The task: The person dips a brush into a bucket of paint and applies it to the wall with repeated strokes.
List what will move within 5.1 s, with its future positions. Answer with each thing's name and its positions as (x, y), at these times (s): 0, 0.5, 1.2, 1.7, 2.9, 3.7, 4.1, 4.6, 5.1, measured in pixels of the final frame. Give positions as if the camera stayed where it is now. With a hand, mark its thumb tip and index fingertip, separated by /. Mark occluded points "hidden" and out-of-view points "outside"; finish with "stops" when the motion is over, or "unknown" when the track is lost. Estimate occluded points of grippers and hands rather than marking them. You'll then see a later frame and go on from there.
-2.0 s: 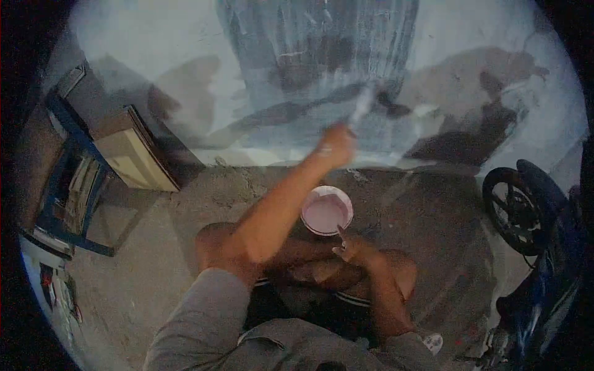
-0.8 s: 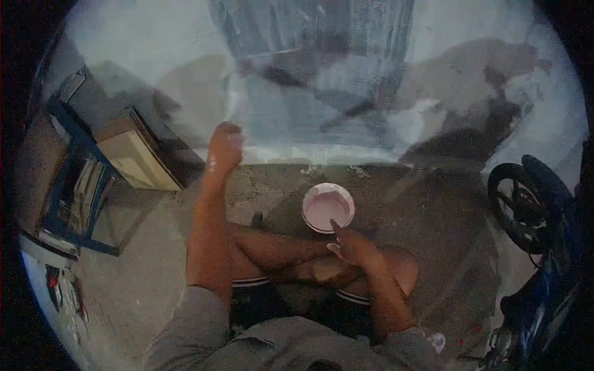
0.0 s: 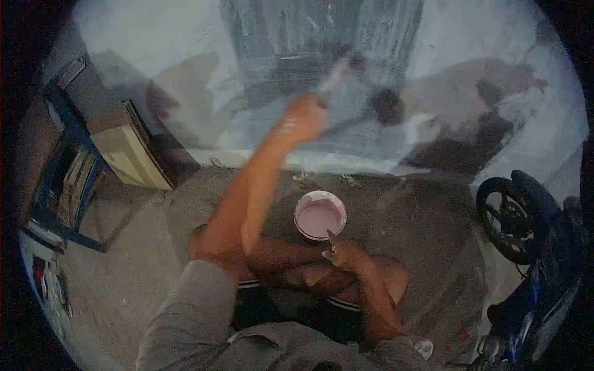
paintbrush: (332, 80) (327, 90) (213, 87) (360, 64) (205, 62) (173, 55) (407, 75) (190, 38) (413, 82)
left hand: (325, 114)/(321, 119) (327, 134)/(325, 129) (221, 126)/(219, 122) (340, 108)/(342, 103) (222, 98)/(219, 86) (198, 90)/(197, 86) (380, 108)/(380, 100) (213, 74)/(208, 65) (403, 125)/(382, 116)
right hand: (325, 254)/(332, 230) (323, 255)/(326, 229) (321, 256)/(323, 231) (326, 255)/(332, 230) (320, 255)/(322, 230) (317, 256)/(320, 231) (322, 255)/(329, 231) (314, 255)/(320, 231) (402, 180)/(427, 160)

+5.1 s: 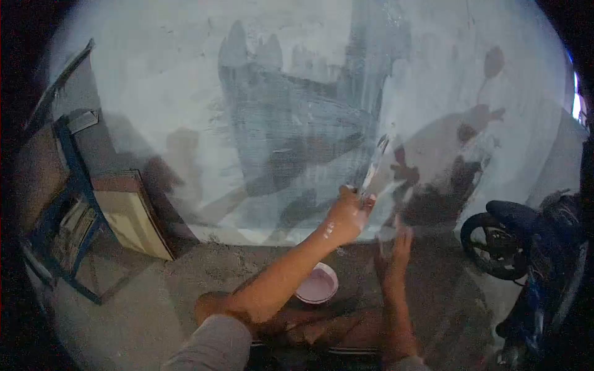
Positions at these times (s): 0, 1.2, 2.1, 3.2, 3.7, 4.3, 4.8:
paintbrush: (375, 165) (402, 106) (370, 122) (356, 67) (372, 62) (312, 135) (320, 158)
left hand: (370, 200)/(354, 196) (269, 281)/(269, 278) (272, 293)/(270, 288) (276, 292)/(277, 290) (277, 293)/(274, 289) (276, 296)/(273, 290) (274, 297)/(272, 288)
right hand: (376, 241)/(394, 222) (397, 121)/(398, 111) (372, 130)/(364, 121) (349, 82)/(343, 73) (365, 85)/(357, 75) (321, 119)/(317, 113) (331, 140)/(317, 139)

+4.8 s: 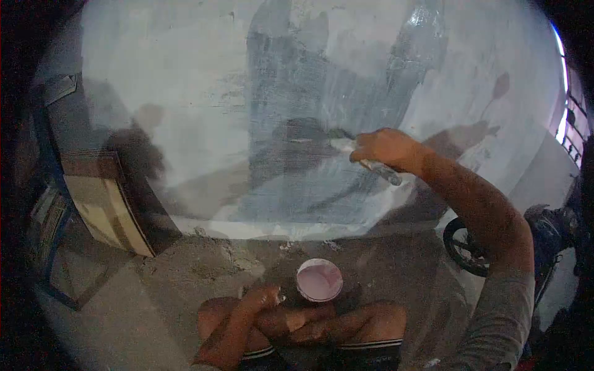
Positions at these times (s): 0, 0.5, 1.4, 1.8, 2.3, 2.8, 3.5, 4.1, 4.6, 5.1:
paintbrush: (360, 156) (337, 140) (302, 140) (285, 69) (266, 85) (290, 104) (311, 104) (325, 216) (331, 273) (342, 266)
right hand: (374, 139)/(359, 134) (346, 124)/(335, 118) (309, 126)/(297, 123) (301, 77)/(284, 74) (279, 92)/(263, 95) (293, 94)/(284, 85) (310, 98)/(301, 94) (335, 228)/(322, 220) (327, 286)/(322, 273) (338, 272)/(338, 267)

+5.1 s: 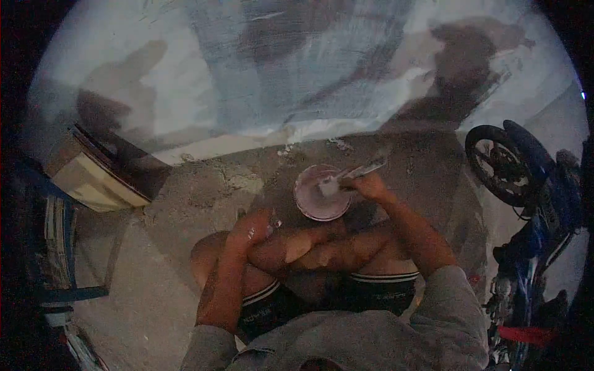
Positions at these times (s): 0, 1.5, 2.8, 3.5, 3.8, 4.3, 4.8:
paintbrush: (349, 176) (433, 62) (427, 38) (441, 109) (448, 114) (462, 129) (432, 114)
left hand: (275, 225)/(269, 213) (277, 223)/(268, 212) (275, 223)/(270, 213) (274, 220)/(270, 208) (277, 220)/(270, 215) (280, 213)/(272, 210) (275, 211)/(271, 204)
right hand: (345, 184)/(344, 177) (436, 70)/(425, 55) (425, 50)/(428, 37) (433, 95)/(433, 86) (437, 109)/(438, 103) (444, 112)/(444, 111) (428, 118)/(429, 111)

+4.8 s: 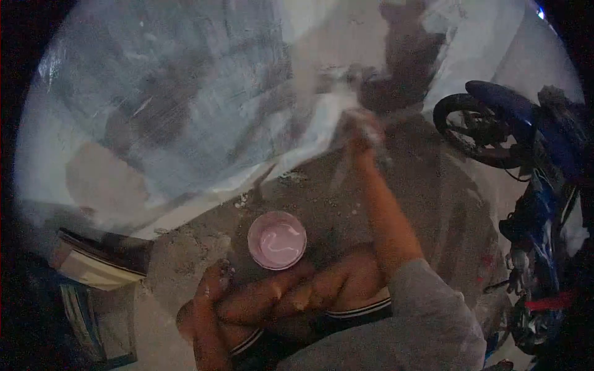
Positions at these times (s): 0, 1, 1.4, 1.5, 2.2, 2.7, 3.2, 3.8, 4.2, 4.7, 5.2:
paintbrush: (360, 121) (374, 135) (213, 196) (252, 177) (205, 212) (316, 155) (328, 156) (268, 199) (336, 153) (312, 195) (262, 197)
right hand: (355, 128)/(356, 118) (363, 135)/(365, 127) (225, 207)/(211, 187) (251, 185)/(249, 170) (220, 231)/(208, 222) (308, 159)/(304, 155) (309, 162)/(306, 154) (267, 202)/(264, 192) (339, 149)/(345, 150) (312, 188)/(302, 187) (290, 217)/(279, 196)

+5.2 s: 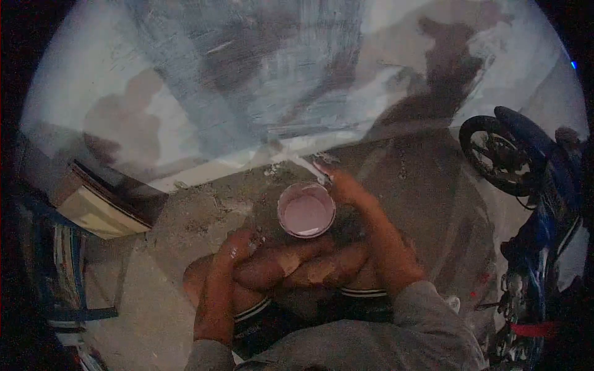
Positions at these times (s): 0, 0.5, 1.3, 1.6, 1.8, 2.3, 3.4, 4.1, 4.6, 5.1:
paintbrush: (304, 164) (370, 149) (364, 153) (323, 163) (390, 142) (352, 164) (361, 156) (432, 136) (436, 132) (448, 132)
right hand: (327, 188)/(321, 167) (363, 169)/(369, 165) (361, 173)/(365, 172) (339, 182)/(341, 173) (396, 166)/(398, 157) (383, 183)/(384, 179) (396, 175)/(395, 170) (421, 160)/(423, 153) (431, 155)/(433, 150) (438, 155)/(439, 150)

